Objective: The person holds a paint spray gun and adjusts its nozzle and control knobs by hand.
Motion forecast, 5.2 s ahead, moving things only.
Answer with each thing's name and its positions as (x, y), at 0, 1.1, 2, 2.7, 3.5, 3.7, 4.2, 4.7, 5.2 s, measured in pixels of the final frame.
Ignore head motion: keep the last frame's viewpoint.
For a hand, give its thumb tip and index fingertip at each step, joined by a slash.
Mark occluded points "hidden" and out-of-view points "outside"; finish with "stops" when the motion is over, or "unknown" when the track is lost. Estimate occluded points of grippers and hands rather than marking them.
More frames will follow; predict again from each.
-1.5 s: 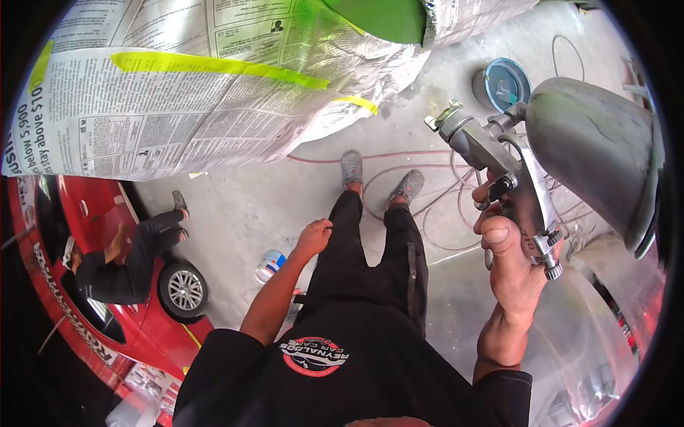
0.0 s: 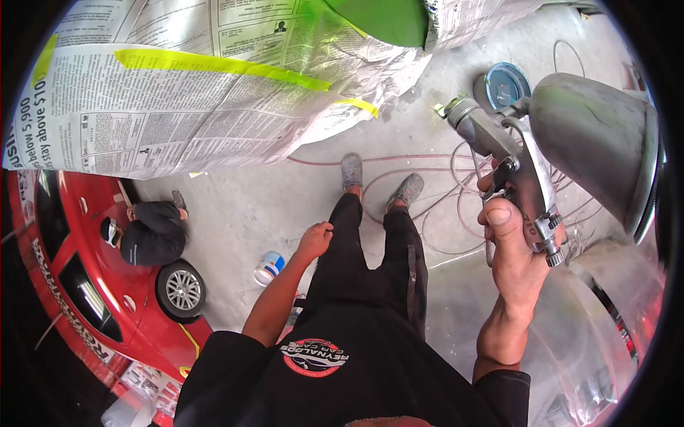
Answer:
metal paint spray gun with cup: (531, 165) (536, 168) (540, 172) (550, 187) (559, 192) (569, 189) (570, 204) (577, 188) (593, 199)
right hand: (486, 204)/(495, 167) (484, 198)/(502, 176) (487, 206)/(504, 183) (506, 230)/(515, 188) (538, 240)/(527, 184) (544, 230)/(534, 179) (552, 272)/(538, 193) (555, 253)/(538, 183) (582, 268)/(552, 186)

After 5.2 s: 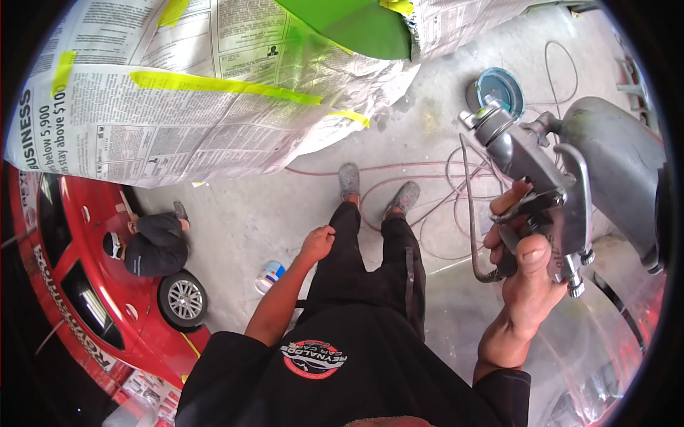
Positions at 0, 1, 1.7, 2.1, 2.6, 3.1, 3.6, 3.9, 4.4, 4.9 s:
metal paint spray gun with cup: (556, 187) (562, 192) (576, 145) (572, 145) (535, 197) (568, 204) (463, 228) (435, 246) (441, 245) (453, 239)
right hand: (539, 248)/(521, 180) (547, 259)/(526, 186) (563, 179)/(536, 148) (559, 181)/(534, 147) (519, 287)/(503, 187) (549, 257)/(530, 195) (432, 251)/(438, 232) (417, 271)/(423, 251) (426, 269)/(432, 247) (432, 265)/(438, 246)

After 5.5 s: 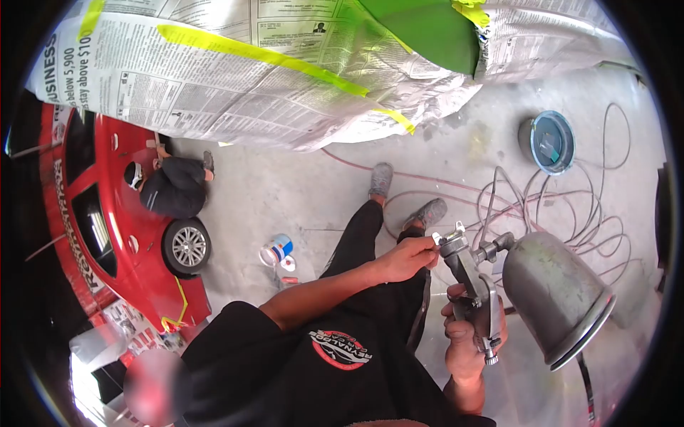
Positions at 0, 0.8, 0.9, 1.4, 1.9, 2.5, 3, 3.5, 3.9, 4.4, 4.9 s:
metal paint spray gun with cup: (502, 286) (427, 272) (415, 272) (427, 261) (430, 254) (440, 250) (439, 274) (452, 294) (446, 310) (461, 328) (494, 349)
left hand: (433, 253)/(440, 252) (369, 278)/(380, 274) (372, 273)/(381, 260) (362, 289)/(385, 280) (355, 279)/(377, 273) (352, 271)/(374, 265) (354, 270)/(375, 264) (357, 259)/(375, 252) (374, 215)/(369, 228) (436, 234)/(448, 234) (430, 258)/(426, 270)
right hand: (444, 325)/(467, 285) (310, 318)/(396, 248) (297, 316)/(388, 247) (327, 287)/(395, 235) (320, 277)/(395, 227) (335, 272)/(402, 226) (331, 316)/(401, 246) (386, 295)/(406, 275) (394, 321)/(424, 296) (434, 357)/(444, 340) (451, 382)/(475, 354)

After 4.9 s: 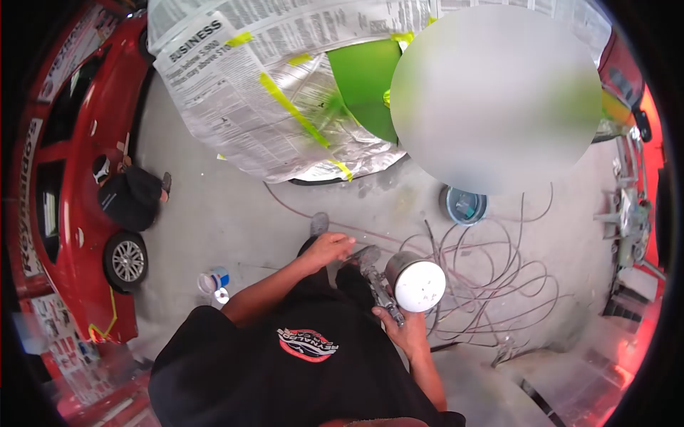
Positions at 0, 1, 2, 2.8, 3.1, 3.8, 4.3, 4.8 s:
metal paint spray gun with cup: (400, 284) (403, 280) (434, 265) (428, 254) (427, 249) (426, 212) (420, 197) (399, 191)
left hand: (353, 240)/(351, 251) (376, 282)/(379, 281) (392, 312)/(389, 310) (391, 305)/(398, 298) (392, 302)/(398, 295) (381, 280)/(394, 270) (364, 262)/(374, 255) (357, 258)/(360, 257)
right hand: (374, 310)/(388, 292) (365, 306)/(379, 290) (394, 284)/(398, 276) (388, 273)/(398, 261) (388, 270)/(397, 257) (398, 228)/(409, 219) (385, 214)/(401, 207) (363, 212)/(381, 204)

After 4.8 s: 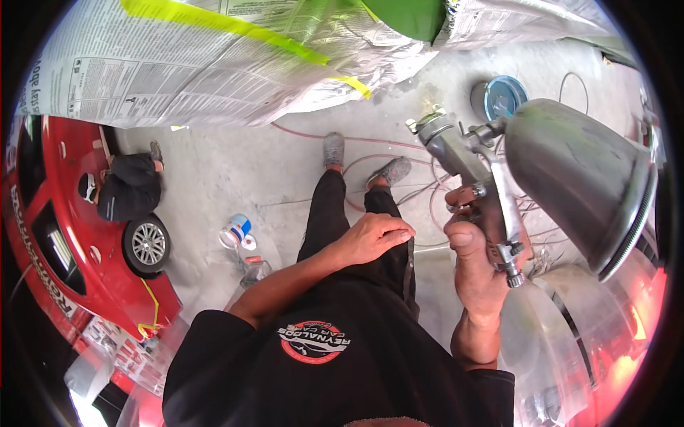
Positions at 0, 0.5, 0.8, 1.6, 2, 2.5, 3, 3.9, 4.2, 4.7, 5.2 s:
metal paint spray gun with cup: (507, 176) (452, 180) (466, 187) (536, 192) (540, 187) (540, 185) (541, 185) (558, 185) (541, 187) (564, 188) (559, 187)
left hand: (408, 236)/(410, 229) (397, 238)/(395, 233) (394, 237)/(396, 233) (400, 243)/(403, 237) (402, 241)/(404, 235) (403, 240)/(406, 235) (405, 240)/(409, 235) stops
right hand: (441, 227)/(465, 192) (381, 238)/(410, 194) (390, 243)/(423, 202) (479, 227)/(494, 192) (485, 220)/(498, 184) (483, 215)/(497, 184) (487, 220)/(501, 186) (498, 214)/(512, 181) (490, 225)/(502, 188) (508, 213)/(516, 187) (504, 219)/(515, 189)

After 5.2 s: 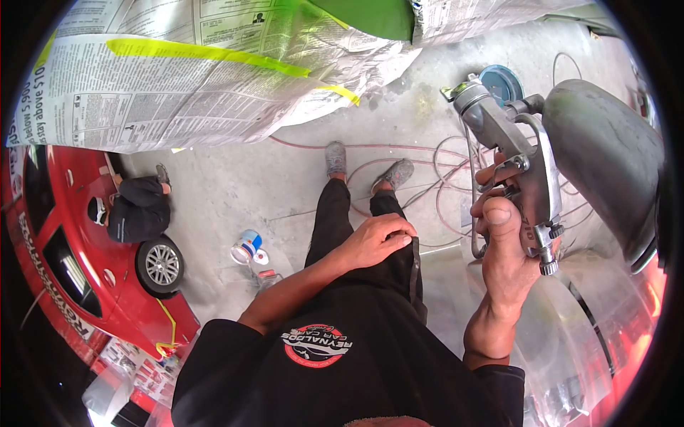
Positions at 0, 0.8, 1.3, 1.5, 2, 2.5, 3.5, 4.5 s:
metal paint spray gun with cup: (539, 161) (546, 170) (524, 189) (550, 189) (527, 195) (571, 184) (530, 198) (545, 202)
right hand: (479, 202)/(494, 172) (492, 208)/(502, 176) (485, 262)/(490, 200) (512, 246)/(508, 180) (487, 281)/(491, 197) (532, 233)/(530, 167) (484, 286)/(492, 198) (512, 292)/(501, 196)

